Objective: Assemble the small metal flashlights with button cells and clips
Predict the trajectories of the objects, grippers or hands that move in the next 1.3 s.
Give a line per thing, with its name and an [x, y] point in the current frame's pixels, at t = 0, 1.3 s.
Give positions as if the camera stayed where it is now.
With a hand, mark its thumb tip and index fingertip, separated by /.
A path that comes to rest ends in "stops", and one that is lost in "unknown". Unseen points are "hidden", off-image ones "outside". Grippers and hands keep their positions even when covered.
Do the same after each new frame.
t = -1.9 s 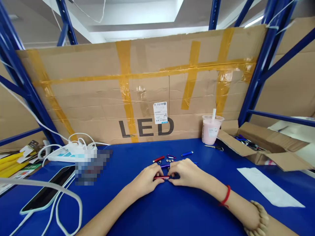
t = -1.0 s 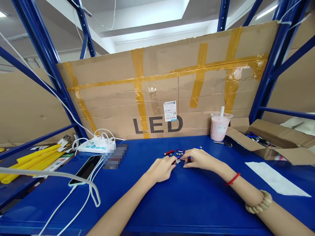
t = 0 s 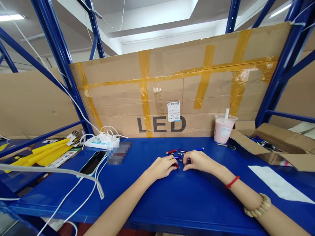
red metal flashlight body: [175, 165] [174, 156]
left hand: [176, 167]/[177, 166] [176, 157]/[176, 154]
right hand: [183, 170]/[185, 166] [181, 154]/[177, 154]

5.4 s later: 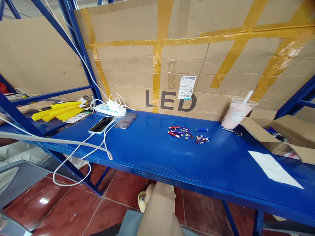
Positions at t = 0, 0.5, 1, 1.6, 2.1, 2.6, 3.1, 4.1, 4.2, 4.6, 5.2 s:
red metal flashlight body: [174, 134] [174, 134] [174, 134] [174, 135] [180, 128] [186, 138] [185, 132] [185, 137] [185, 136] [187, 143] [186, 144]
silver end cap with key ring: hidden hidden hidden hidden [190, 134] [193, 130] [191, 130] [194, 136] [194, 135] [194, 143] [192, 143]

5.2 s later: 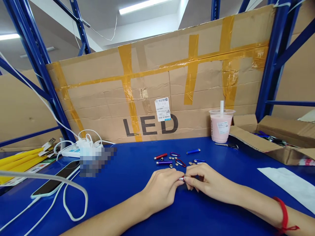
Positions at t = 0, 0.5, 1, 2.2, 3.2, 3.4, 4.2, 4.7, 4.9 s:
red metal flashlight body: [180, 179] [178, 173] [175, 171] [177, 175] [179, 180] [178, 177] stops
silver end cap with key ring: [184, 179] [182, 173] [180, 170] [182, 174] [185, 181] [184, 178] stops
left hand: [180, 179]/[184, 184] [177, 173]/[185, 175] [178, 171]/[183, 172] [178, 175]/[182, 178] [179, 180]/[179, 184] [179, 179]/[184, 179] stops
right hand: [181, 178]/[190, 192] [181, 172]/[185, 183] [183, 172]/[180, 167] [183, 172]/[183, 173] [184, 181]/[185, 181] [183, 179]/[184, 178] stops

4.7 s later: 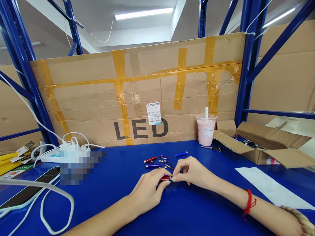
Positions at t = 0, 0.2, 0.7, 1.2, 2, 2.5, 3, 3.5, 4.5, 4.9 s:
right hand: [170, 179]/[173, 178] [171, 179]/[173, 178] [171, 180]/[174, 179] [171, 179]/[174, 179] [169, 178]/[173, 177] [169, 179]/[174, 177] [169, 180]/[174, 178] [170, 181]/[174, 178] [171, 177]/[175, 182] [173, 178]/[178, 189]

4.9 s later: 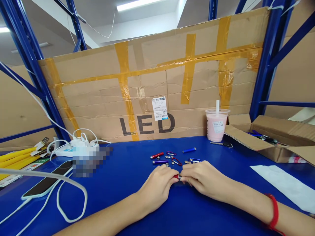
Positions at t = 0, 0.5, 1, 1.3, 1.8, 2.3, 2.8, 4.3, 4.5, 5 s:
red metal flashlight body: [176, 176] [175, 172] [174, 170] [172, 169] [169, 166] stops
silver end cap with key ring: [180, 177] [179, 172] [178, 170] [176, 168] [175, 165] stops
left hand: [176, 175]/[180, 181] [176, 173]/[181, 174] [174, 172]/[181, 172] [173, 170]/[179, 172] [172, 166]/[176, 167] [169, 164]/[174, 165] [170, 166]/[177, 164] stops
right hand: [181, 174]/[186, 186] [177, 171]/[185, 184] [175, 173]/[183, 183] [174, 169]/[182, 179] [181, 156]/[177, 160] [180, 161]/[176, 160] [179, 167]/[176, 160] [178, 163]/[178, 166] stops

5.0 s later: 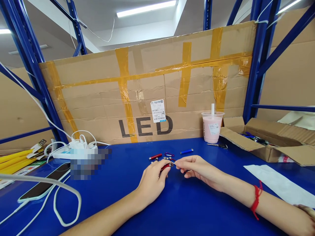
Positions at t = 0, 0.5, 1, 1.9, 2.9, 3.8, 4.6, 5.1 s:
right hand: [175, 163]/[174, 167] [176, 162]/[174, 167] [174, 169]/[172, 169] [175, 166]/[175, 171] [175, 167]/[173, 172] [174, 175]/[174, 177] [176, 161]/[173, 159] [176, 169]/[170, 162]

